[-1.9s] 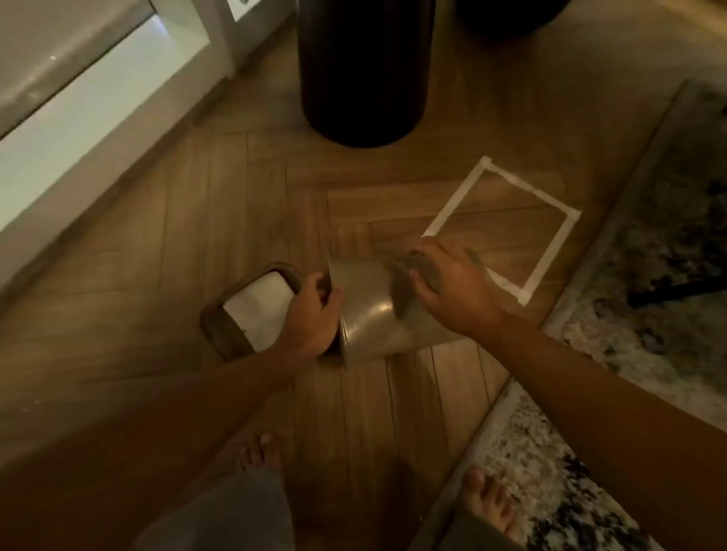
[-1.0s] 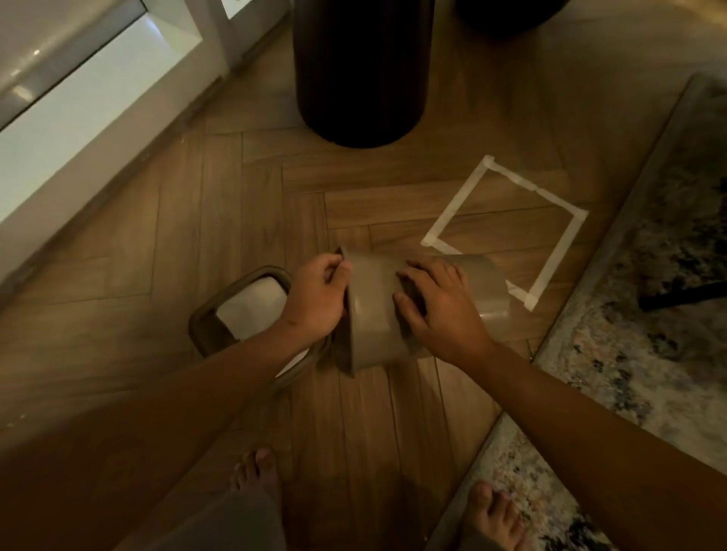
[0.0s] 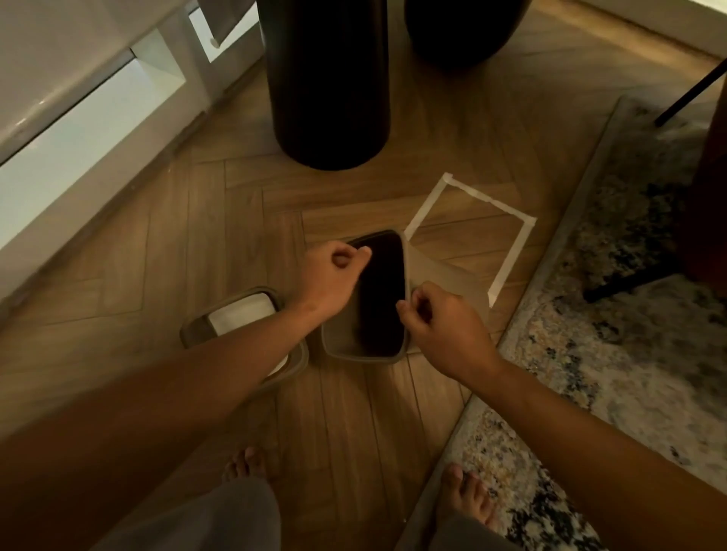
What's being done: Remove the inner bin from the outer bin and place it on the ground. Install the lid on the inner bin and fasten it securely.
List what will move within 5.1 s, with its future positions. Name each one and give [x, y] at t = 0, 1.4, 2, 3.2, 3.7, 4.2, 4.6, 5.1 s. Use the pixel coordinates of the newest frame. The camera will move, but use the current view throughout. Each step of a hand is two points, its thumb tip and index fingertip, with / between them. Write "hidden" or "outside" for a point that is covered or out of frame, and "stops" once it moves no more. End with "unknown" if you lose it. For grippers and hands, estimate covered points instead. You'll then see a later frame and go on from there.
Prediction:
beige plastic trash bin body: [392, 298] [373, 280] [396, 283] [407, 298] stops
beige lid with white swing flap: [242, 327] [242, 327] [242, 327] [242, 327] [242, 327] [233, 341] [222, 333] [150, 245]
left hand: [366, 248]/[359, 257] [324, 257]/[318, 229] [356, 295]/[348, 242] [283, 270]/[283, 256] [191, 308]/[186, 301] [199, 337]/[199, 330] [171, 324]/[173, 311] [108, 222]/[96, 192]
right hand: [401, 301]/[413, 317] [432, 288]/[440, 309] [441, 314]/[462, 285] [364, 304]/[377, 256] [240, 295]/[257, 265] [256, 332]/[281, 297] [246, 322]/[266, 296] [169, 280]/[189, 244]

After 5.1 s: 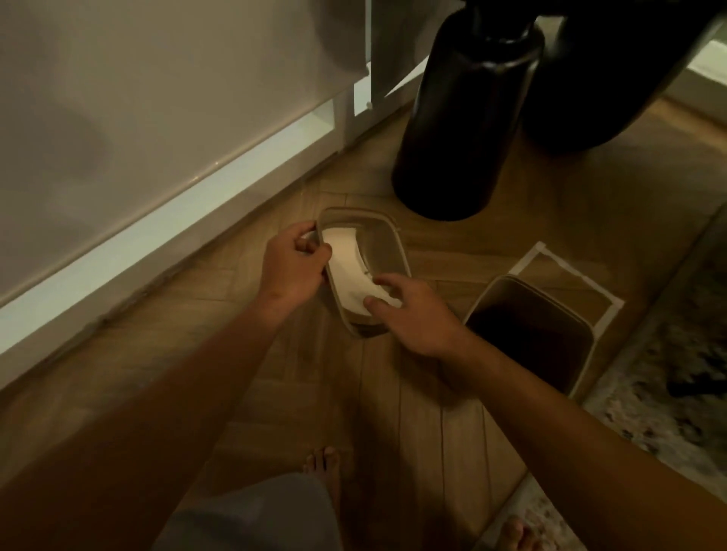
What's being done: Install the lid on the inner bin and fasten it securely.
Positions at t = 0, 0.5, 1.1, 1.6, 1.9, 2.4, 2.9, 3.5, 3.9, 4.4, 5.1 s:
beige lid with white swing flap: [361, 268] [490, 259] [585, 265] [559, 287] [553, 302] [544, 319] [539, 331] [543, 335] [545, 336] [537, 348] [539, 351]
left hand: [327, 244]/[321, 221] [466, 240]/[443, 207] [491, 266]/[475, 259] [513, 274]/[499, 272] [512, 299]/[501, 276] [499, 313]/[486, 289] [487, 317]/[485, 291] [491, 318]/[482, 291] [490, 318]/[479, 301] [463, 308]/[461, 309] [565, 287]/[549, 266]
right hand: [366, 296]/[373, 270] [491, 309]/[476, 288] [691, 279]/[669, 259] [639, 325]/[636, 304] [595, 343]/[599, 317] [580, 356]/[585, 328] [567, 377]/[571, 361] [559, 386]/[573, 372] [564, 387]/[574, 369] [599, 376]/[576, 385] [603, 321]/[600, 302]

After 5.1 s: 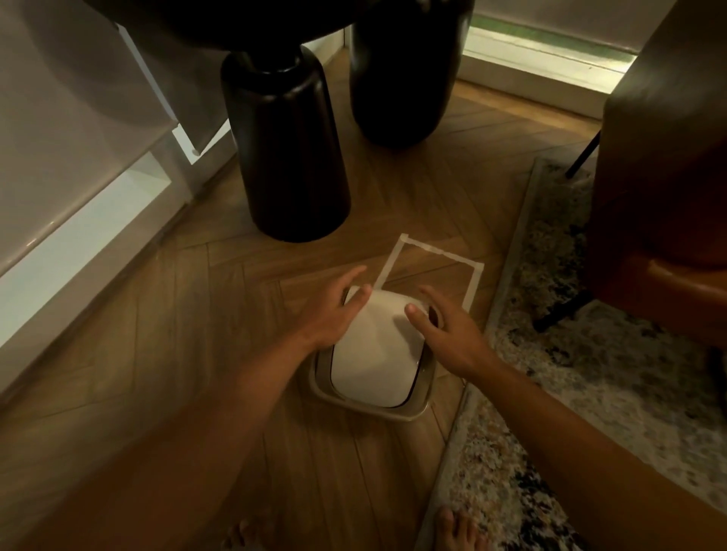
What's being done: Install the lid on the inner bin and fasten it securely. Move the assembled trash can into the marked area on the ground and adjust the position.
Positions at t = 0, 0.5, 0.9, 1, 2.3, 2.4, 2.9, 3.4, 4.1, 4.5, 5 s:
beige plastic trash bin body: [369, 412] [369, 412] [369, 412] [375, 416] [397, 297] [400, 287] [407, 253] [406, 240] [412, 229] [412, 230] [427, 246]
beige lid with white swing flap: [375, 350] [373, 348] [380, 350] [381, 353] [398, 277] [403, 264] [408, 216] [408, 193] [409, 192] [408, 192] [423, 205]
left hand: [370, 284]/[367, 267] [369, 287]/[377, 284] [360, 328]/[348, 284] [356, 344]/[335, 293] [373, 295]/[348, 261] [381, 283]/[354, 250] [392, 243]/[364, 203] [388, 219]/[366, 191] [375, 189]/[370, 189] [376, 193]/[365, 189] [390, 207]/[376, 200]
right hand: [409, 305]/[417, 284] [397, 302]/[400, 295] [401, 342]/[428, 300] [398, 370]/[429, 316] [408, 322]/[448, 290] [412, 308]/[451, 278] [418, 254]/[454, 222] [415, 231]/[450, 203] [434, 209]/[437, 200] [431, 213]/[434, 203] [445, 226]/[450, 215]

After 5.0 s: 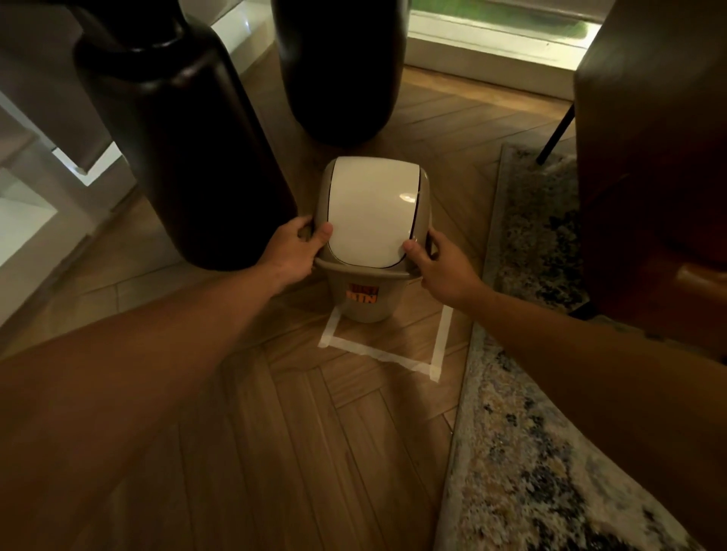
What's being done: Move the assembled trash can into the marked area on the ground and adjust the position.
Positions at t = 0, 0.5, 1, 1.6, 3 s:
beige plastic trash bin body: [367, 293] [380, 314] [385, 329] [399, 309] [402, 307]
beige lid with white swing flap: [373, 215] [392, 235] [399, 250] [416, 230] [417, 228]
left hand: [330, 222]/[314, 213] [346, 244]/[329, 232] [361, 304]/[341, 249] [379, 280]/[361, 226] [382, 282]/[368, 200]
right hand: [404, 240]/[410, 223] [423, 267]/[438, 248] [407, 314]/[454, 257] [426, 292]/[464, 242] [425, 297]/[475, 217]

